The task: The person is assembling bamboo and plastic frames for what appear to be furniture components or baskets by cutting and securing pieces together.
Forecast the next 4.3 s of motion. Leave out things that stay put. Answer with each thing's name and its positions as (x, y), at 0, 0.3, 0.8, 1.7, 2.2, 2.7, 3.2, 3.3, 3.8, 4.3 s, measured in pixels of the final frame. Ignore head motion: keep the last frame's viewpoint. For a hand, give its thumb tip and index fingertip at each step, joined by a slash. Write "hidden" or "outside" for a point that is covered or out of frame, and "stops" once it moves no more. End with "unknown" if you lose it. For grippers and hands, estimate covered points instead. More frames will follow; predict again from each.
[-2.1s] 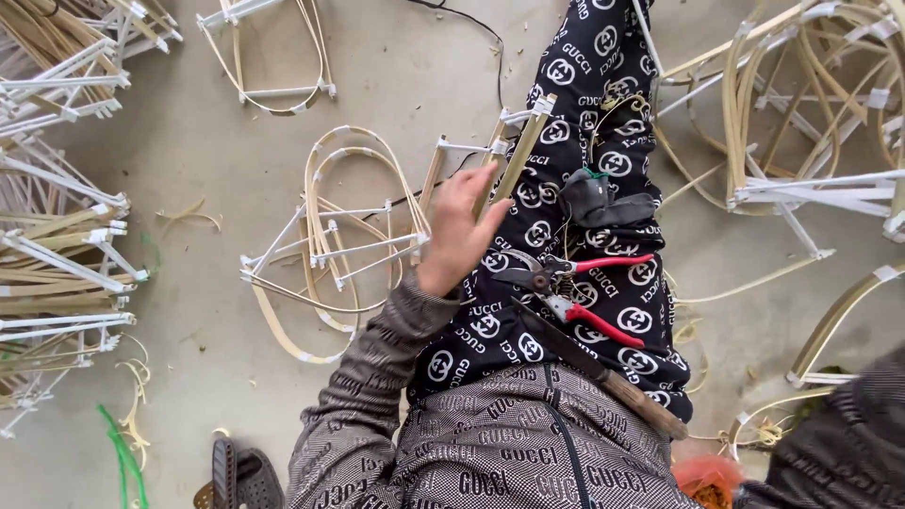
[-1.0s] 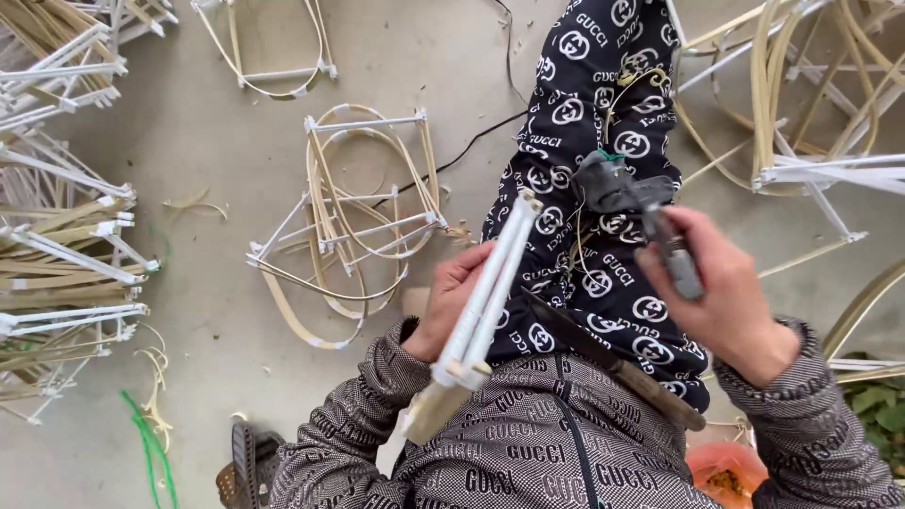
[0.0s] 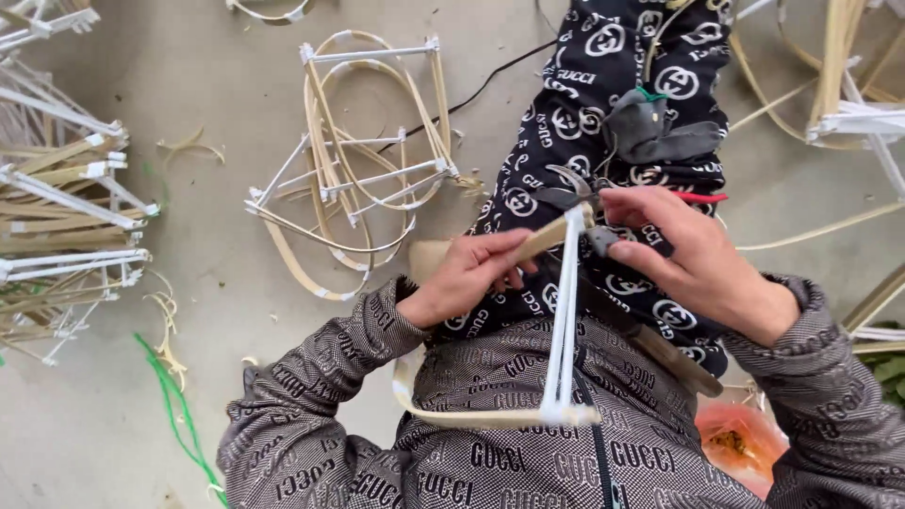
U-shaped bamboo frame with white crossbars: (495, 325) (489, 378) (562, 338) (459, 315) (481, 334) (489, 346) (445, 339) (453, 286) (530, 311) (506, 354)
red-handled pruning shears: (608, 215) (610, 203) (610, 203) (592, 216) (630, 247) (631, 266) (654, 222) (691, 208) (663, 193) (706, 250)
left hand: (516, 250)/(535, 228) (559, 289)/(579, 281) (576, 310)/(576, 310) (511, 208)/(535, 164) (540, 232)/(565, 208) (568, 263)/(597, 238) (528, 250)/(553, 228) (463, 189)/(481, 157) (497, 321)/(544, 277) (570, 237)/(594, 211)
right hand: (612, 254)/(605, 194) (598, 297)/(608, 295) (595, 309)/(601, 328) (608, 265)/(605, 182) (627, 265)/(633, 206) (618, 286)/(623, 215) (632, 237)/(642, 215) (641, 232)/(652, 216) (581, 226)/(587, 199) (653, 275)/(657, 244)

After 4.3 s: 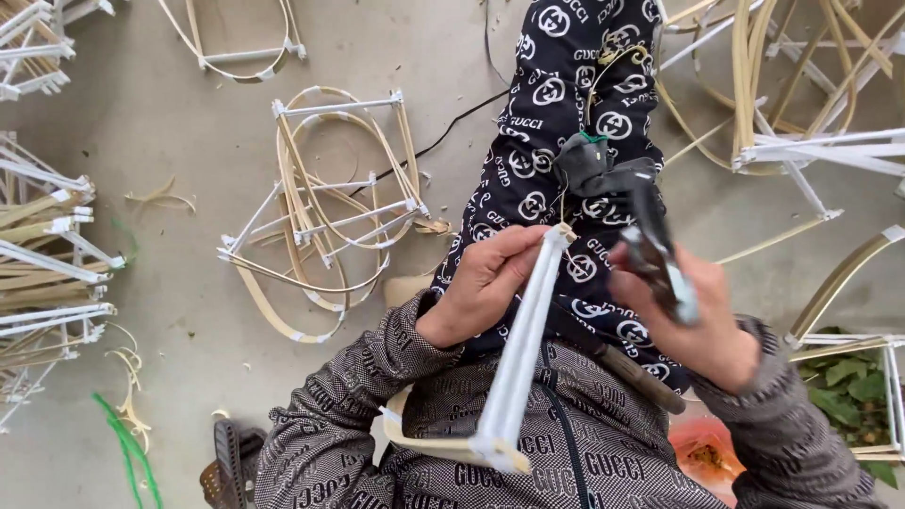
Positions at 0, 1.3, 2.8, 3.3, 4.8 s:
U-shaped bamboo frame with white crossbars: (488, 368) (488, 380) (514, 202) (568, 233) (625, 204)
red-handled pruning shears: (655, 257) (653, 279) (557, 250) stops
left hand: (540, 254)/(560, 230) (542, 269)/(560, 250) (401, 194)/(388, 126) (530, 299)/(555, 275) (503, 220)/(509, 222)
right hand: (617, 285)/(618, 257) (617, 297)/(616, 251) (594, 234)/(586, 191) (588, 240)/(576, 215) (604, 230)/(621, 198)

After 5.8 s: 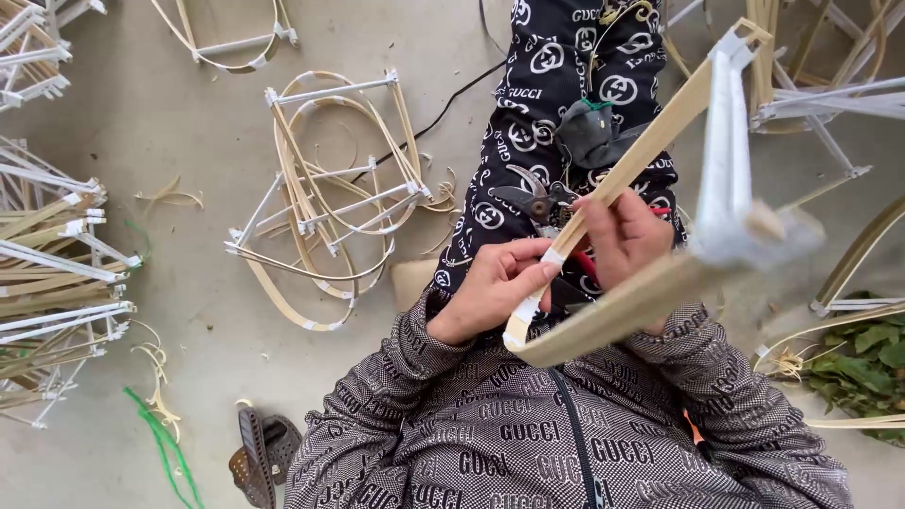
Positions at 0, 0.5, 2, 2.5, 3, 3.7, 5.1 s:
U-shaped bamboo frame with white crossbars: (665, 219) (732, 141) hidden hidden hidden hidden hidden
U-shaped bamboo frame with white crossbars: (344, 151) (344, 151) (416, 330) (474, 348) (533, 296) (503, 359) (309, 126)
red-handled pruning shears: (554, 215) (554, 215) (602, 246) (599, 245) (628, 200) (763, 227) (593, 247)
left hand: (553, 269)/(570, 246) (359, 193)/(339, 169) (429, 229)/(449, 205) (483, 228)/(496, 203) (487, 368)/(542, 328) (539, 233)/(558, 205) (327, 228)/(296, 161)
right hand: (586, 212)/(583, 204) (695, 188)/(691, 176) (586, 263)/(589, 223) (597, 256)/(598, 207) (583, 227)/(573, 220) (694, 228)/(748, 158) (559, 307)/(552, 261)

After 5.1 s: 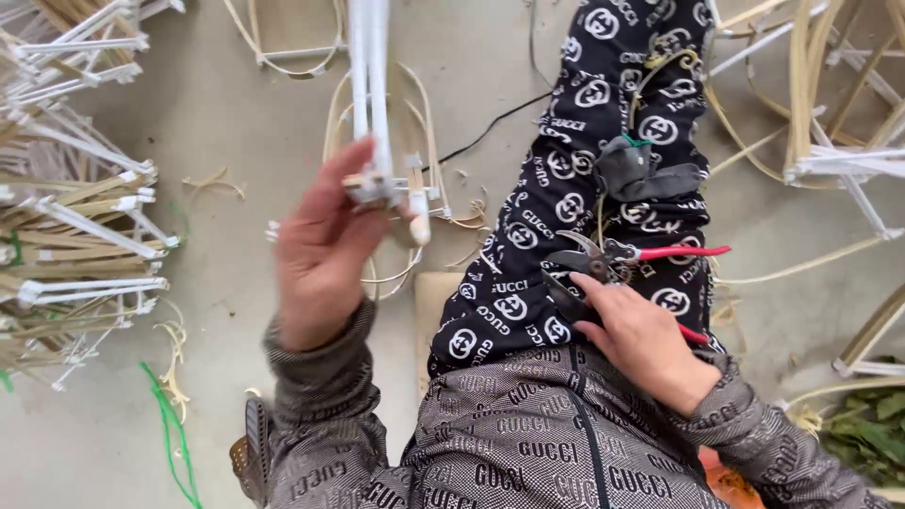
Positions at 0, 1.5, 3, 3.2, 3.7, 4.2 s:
U-shaped bamboo frame with white crossbars: (379, 120) (463, 120) (576, 200) (573, 233) (662, 236) (684, 311)
dark-bladed knife with wooden handle: (615, 336) (615, 336) (615, 336) (615, 336) (628, 351) (629, 384)
left hand: (386, 214)/(370, 148) (446, 246)/(437, 226) (489, 229)/(520, 192) (552, 290)/(567, 282) (511, 282)/(522, 251) (529, 301)/(548, 269)
right hand: (581, 326)/(580, 279) (582, 305)/(570, 268) (612, 242)/(592, 241) (587, 258)/(577, 248) (574, 318)/(567, 284) (568, 320)/(555, 268)

